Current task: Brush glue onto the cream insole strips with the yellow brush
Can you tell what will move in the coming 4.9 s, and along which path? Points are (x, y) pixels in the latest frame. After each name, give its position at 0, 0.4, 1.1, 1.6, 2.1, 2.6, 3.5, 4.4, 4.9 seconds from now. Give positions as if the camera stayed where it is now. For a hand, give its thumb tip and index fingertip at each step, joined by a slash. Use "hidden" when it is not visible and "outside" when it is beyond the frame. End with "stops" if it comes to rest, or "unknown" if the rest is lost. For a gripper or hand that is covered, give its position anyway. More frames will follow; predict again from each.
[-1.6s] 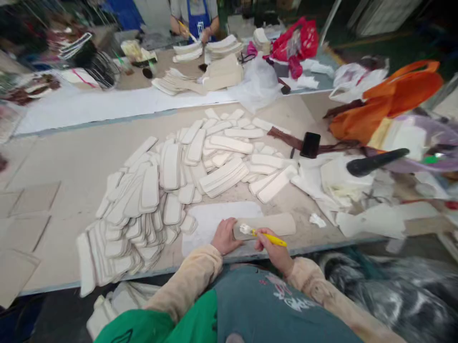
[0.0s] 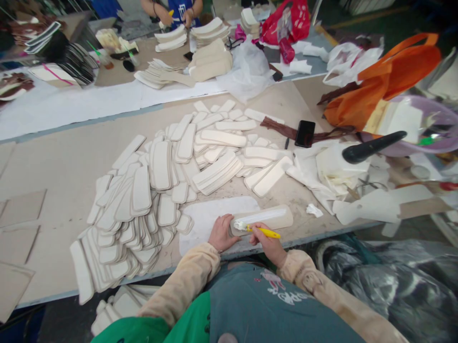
yellow glue brush: (260, 231) (263, 233) (318, 228) (317, 228) (320, 233) (312, 234) (325, 232) (309, 218) (300, 215)
cream insole strip: (214, 168) (214, 168) (214, 168) (214, 168) (214, 168) (216, 166) (271, 240) (266, 224) (262, 222)
left hand: (240, 239)/(234, 218) (241, 239)/(235, 218) (240, 238)/(235, 218) (240, 241)/(235, 219) (209, 186)/(207, 179) (208, 178)/(206, 173) (252, 233)/(253, 239) (233, 226)/(229, 221) (231, 223)/(229, 220)
right hand: (254, 228)/(250, 231) (258, 230)/(256, 234) (310, 222)/(309, 222) (309, 222)/(307, 220) (312, 229)/(309, 225) (302, 227)/(301, 224) (316, 230)/(319, 226) (296, 219)/(301, 218) (288, 214)/(293, 214)

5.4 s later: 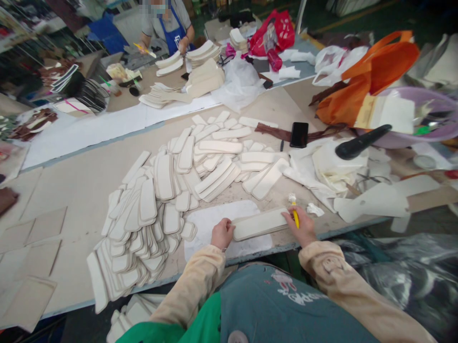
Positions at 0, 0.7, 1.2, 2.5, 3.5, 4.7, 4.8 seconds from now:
yellow glue brush: (296, 214) (296, 212) (273, 221) (305, 203) (258, 161) (257, 167) (256, 168)
beige insole backing strip: (260, 232) (260, 232) (260, 232) (263, 222) (228, 214) (230, 217) (230, 218)
cream insole strip: (260, 224) (260, 222) (260, 222) (264, 222) (226, 215) (228, 218) (228, 219)
left hand: (232, 227)/(231, 224) (233, 226)/(234, 223) (233, 225)/(234, 222) (233, 232)/(237, 225) (214, 210)/(240, 214) (226, 239)/(241, 231) (226, 240)/(241, 233)
right hand: (284, 214)/(288, 212) (288, 211)/(290, 208) (270, 227)/(269, 224) (288, 209)/(298, 201) (237, 173)/(253, 162) (241, 177)/(255, 167) (240, 178)/(254, 168)

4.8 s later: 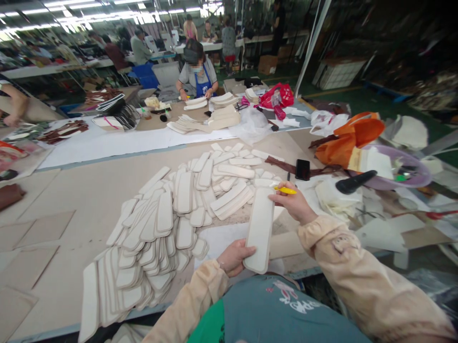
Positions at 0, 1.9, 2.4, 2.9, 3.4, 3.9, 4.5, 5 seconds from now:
yellow glue brush: (283, 190) (258, 197) (263, 208) (285, 214) (304, 243) (278, 259) (283, 252) (320, 253)
beige insole backing strip: (260, 230) (240, 230) (158, 220) (166, 210) stops
cream insole strip: (260, 230) (241, 230) (159, 220) (166, 210) stops
left hand: (258, 249)/(266, 246) (228, 241)/(231, 237) (155, 219)/(153, 226) (157, 201)/(154, 203) (233, 255)/(227, 234) (255, 267)/(249, 243) (253, 264)/(249, 245) (253, 264)/(249, 245)
right hand: (270, 196)/(279, 190) (248, 202)/(251, 197) (253, 212)/(258, 207) (273, 214)/(278, 212) (296, 239)/(295, 243) (273, 258)/(272, 263) (278, 252)/(276, 255) (311, 248)/(309, 251)

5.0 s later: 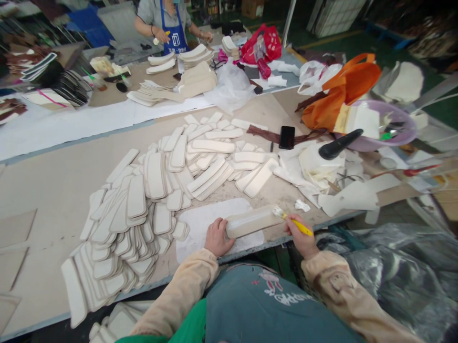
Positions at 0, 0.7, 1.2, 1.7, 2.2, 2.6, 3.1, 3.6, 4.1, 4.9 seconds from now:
yellow glue brush: (295, 223) (272, 233) (295, 223) (253, 237) (288, 228) (282, 228) (279, 225) (290, 226) (297, 236) (296, 231)
left hand: (233, 239)/(228, 222) (233, 239)/(228, 222) (234, 238)/(228, 222) (235, 240)/(228, 221) (204, 190)/(202, 186) (201, 184)/(199, 181) (202, 184)/(197, 179) (196, 184)/(195, 181) (201, 186)/(197, 182) (193, 179)/(193, 181)
right hand: (286, 220)/(285, 222) (266, 233)/(265, 237) (288, 224)/(286, 222) (251, 239)/(248, 240) (279, 228)/(278, 224) (273, 229)/(274, 224) (270, 225)/(271, 219) (281, 226)/(281, 221) (287, 234)/(287, 228) (287, 231)/(286, 225)

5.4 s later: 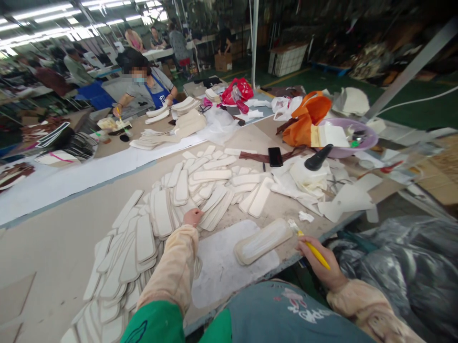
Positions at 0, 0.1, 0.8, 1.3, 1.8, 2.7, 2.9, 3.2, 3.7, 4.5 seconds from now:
yellow glue brush: (311, 247) (314, 246) (322, 242) (302, 229) (292, 224) (292, 222) (275, 237) (279, 236) (295, 224) (289, 200)
beige insole backing strip: (263, 242) (263, 242) (263, 242) (263, 242) (263, 242) (263, 242) (263, 242) (263, 242) (263, 242) (261, 222)
cream insole strip: (213, 200) (211, 199) (288, 263) (269, 242) (265, 240) (266, 239) (263, 241) (264, 240) (268, 238) (261, 223)
left hand: (202, 212)/(202, 214) (198, 208)/(199, 209) (270, 273)/(265, 272) (246, 257)/(238, 252) (243, 255)/(236, 250) (243, 254)/(241, 246) (243, 254)/(241, 246) (243, 253)/(241, 246) (243, 253)/(241, 246) (259, 238)/(256, 230)
right hand: (302, 248)/(299, 240) (305, 247)/(303, 239) (307, 244)/(314, 239) (291, 232)/(294, 227) (283, 227)/(285, 223) (286, 226)/(284, 222) (273, 242)/(270, 240) (277, 243)/(275, 239) (288, 227)/(289, 222) (272, 212)/(280, 201)

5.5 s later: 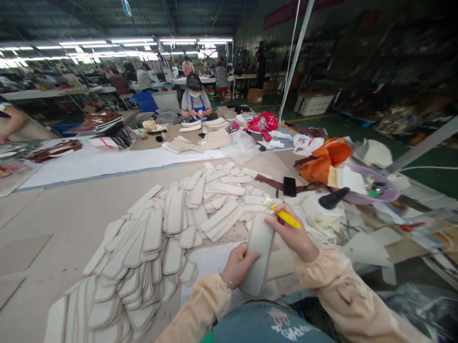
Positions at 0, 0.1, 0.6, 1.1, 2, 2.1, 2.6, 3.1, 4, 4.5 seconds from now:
yellow glue brush: (283, 215) (283, 215) (282, 216) (290, 204) (292, 208) (292, 208) (292, 209) (266, 227) (296, 245) (291, 279)
beige insole backing strip: (258, 254) (258, 252) (260, 255) (269, 242) (267, 248) (268, 248) (269, 249) (244, 245) (199, 217) (183, 207)
cream insole strip: (258, 254) (258, 252) (260, 254) (269, 242) (268, 247) (268, 248) (269, 249) (244, 245) (199, 217) (183, 207)
left hand: (258, 254)/(258, 253) (259, 253)/(258, 254) (261, 252)/(262, 252) (262, 271)/(270, 277) (267, 281)/(268, 277) (266, 280)/(268, 278) (264, 275)/(268, 273) (244, 249)/(251, 252) unknown
right hand: (268, 219)/(276, 214) (269, 218)/(276, 214) (271, 216)/(276, 214) (277, 206)/(285, 204) (276, 209)/(284, 207) (277, 209)/(285, 206) (276, 210)/(284, 207) (251, 232)/(262, 221) (286, 245)/(291, 244) (284, 277)/(282, 275)

